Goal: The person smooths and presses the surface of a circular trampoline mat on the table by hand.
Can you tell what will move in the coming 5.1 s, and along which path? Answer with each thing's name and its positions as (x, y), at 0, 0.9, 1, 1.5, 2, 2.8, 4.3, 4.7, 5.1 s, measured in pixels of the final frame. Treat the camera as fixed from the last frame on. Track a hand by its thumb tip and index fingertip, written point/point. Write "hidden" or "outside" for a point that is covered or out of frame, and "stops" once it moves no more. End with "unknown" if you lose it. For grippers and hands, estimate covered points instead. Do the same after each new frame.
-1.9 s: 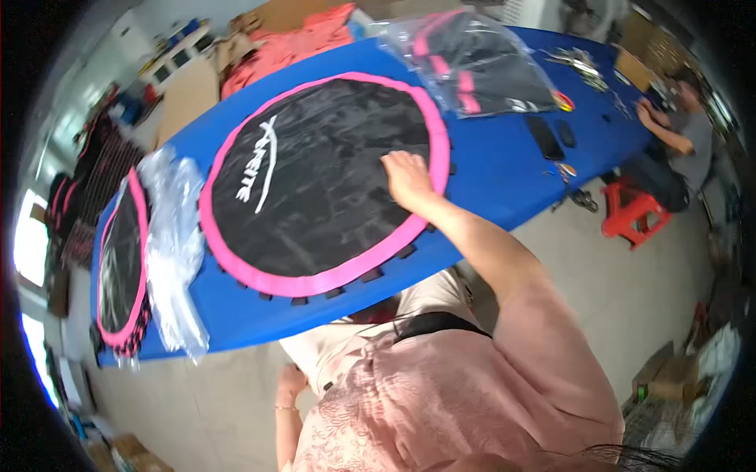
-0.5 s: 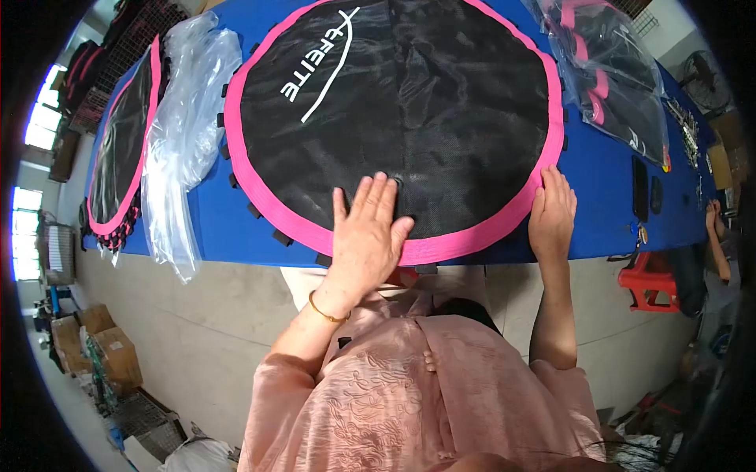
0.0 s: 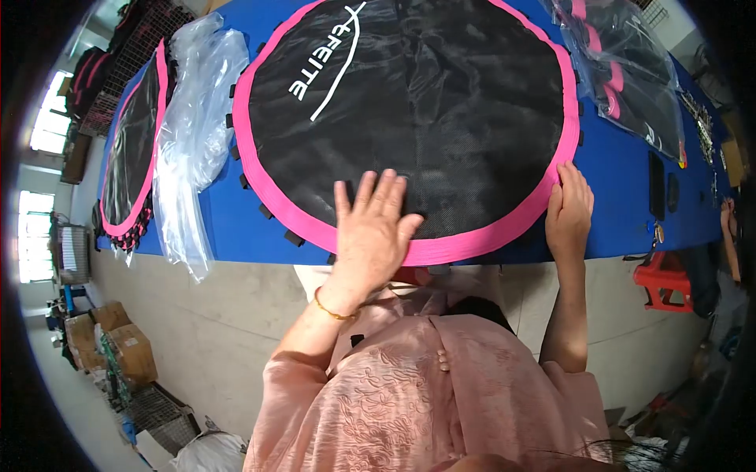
small black oval ring: (374, 176) (324, 166) (314, 154) hidden hidden hidden hidden hidden hidden
left hand: (417, 219)/(399, 178) (340, 193)/(321, 164) (331, 178)/(309, 151) (368, 168)/(345, 135) (447, 148)/(428, 110) (527, 141)/(516, 110) (336, 109)/(323, 89) (451, 151)/(443, 118) (313, 133)/(297, 112)

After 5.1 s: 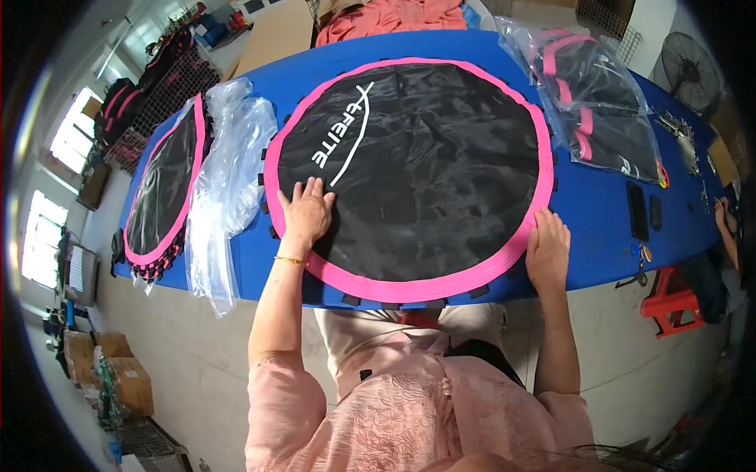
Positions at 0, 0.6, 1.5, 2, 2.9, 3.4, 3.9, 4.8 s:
left hand: (332, 196)/(319, 178) (383, 221)/(370, 198) (444, 242)/(438, 209) (417, 260)/(406, 220) (357, 274)/(348, 245) (332, 276)/(326, 243) stops

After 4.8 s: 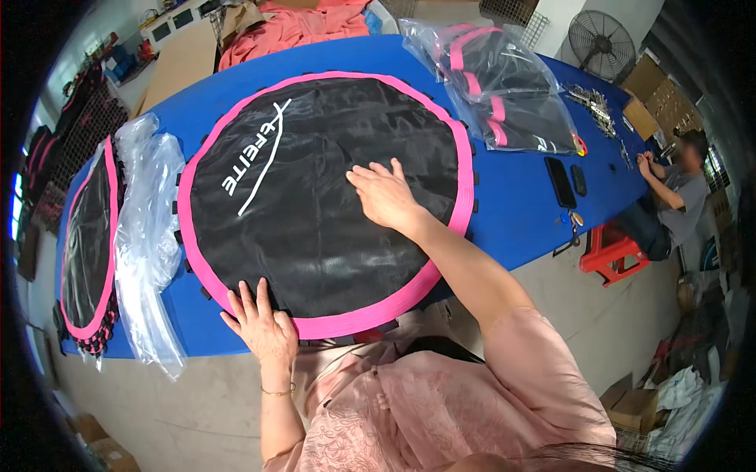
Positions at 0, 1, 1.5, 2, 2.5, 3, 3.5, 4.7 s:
right hand: (362, 191)/(354, 173) (318, 227)/(310, 205) (359, 174)/(357, 158) (354, 185)/(356, 169) (383, 214)/(382, 199) (381, 201)/(381, 192) (380, 232)/(377, 217) (436, 208)/(435, 194)

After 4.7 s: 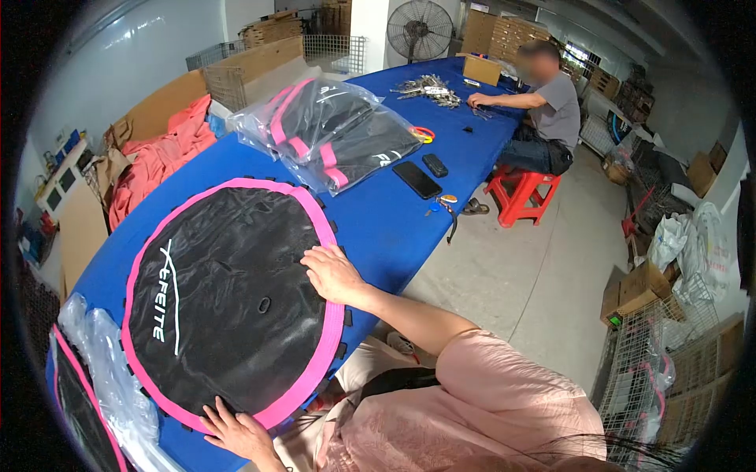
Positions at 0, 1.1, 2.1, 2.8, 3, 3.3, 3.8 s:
left hand: (235, 414)/(213, 400) (234, 414)/(213, 399) (234, 415)/(213, 400) (235, 418)/(214, 401) (233, 405)/(215, 385) (267, 341)/(253, 323) (236, 327)/(220, 314)
right hand: (310, 273)/(304, 261) (311, 272)/(305, 260) (312, 273)/(307, 261) (315, 262)/(311, 258) (315, 234)/(314, 229) (308, 229)/(305, 219) (311, 228)/(306, 219)

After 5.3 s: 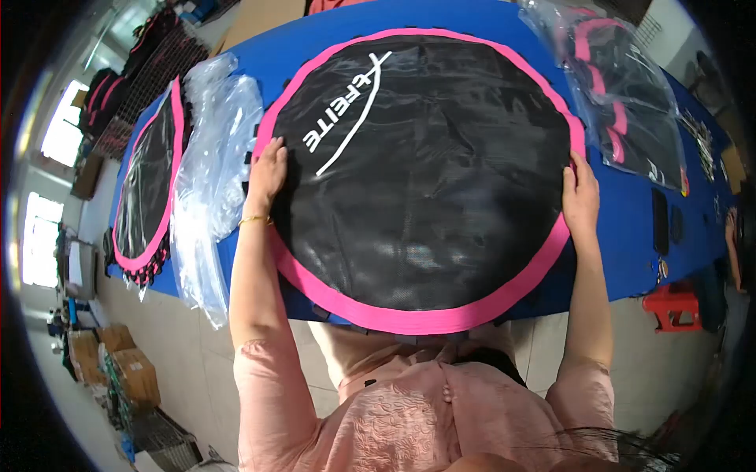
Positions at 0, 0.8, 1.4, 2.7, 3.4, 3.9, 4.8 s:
left hand: (282, 148)/(279, 137) (507, 190)/(513, 164) (431, 238)/(441, 194) (381, 191)/(377, 187) stops
right hand: (570, 168)/(574, 152) (566, 172)/(573, 158) (565, 174)/(569, 160) (531, 157)/(540, 145) (535, 157)/(539, 149) (484, 147)/(483, 127) (550, 97)/(565, 83)

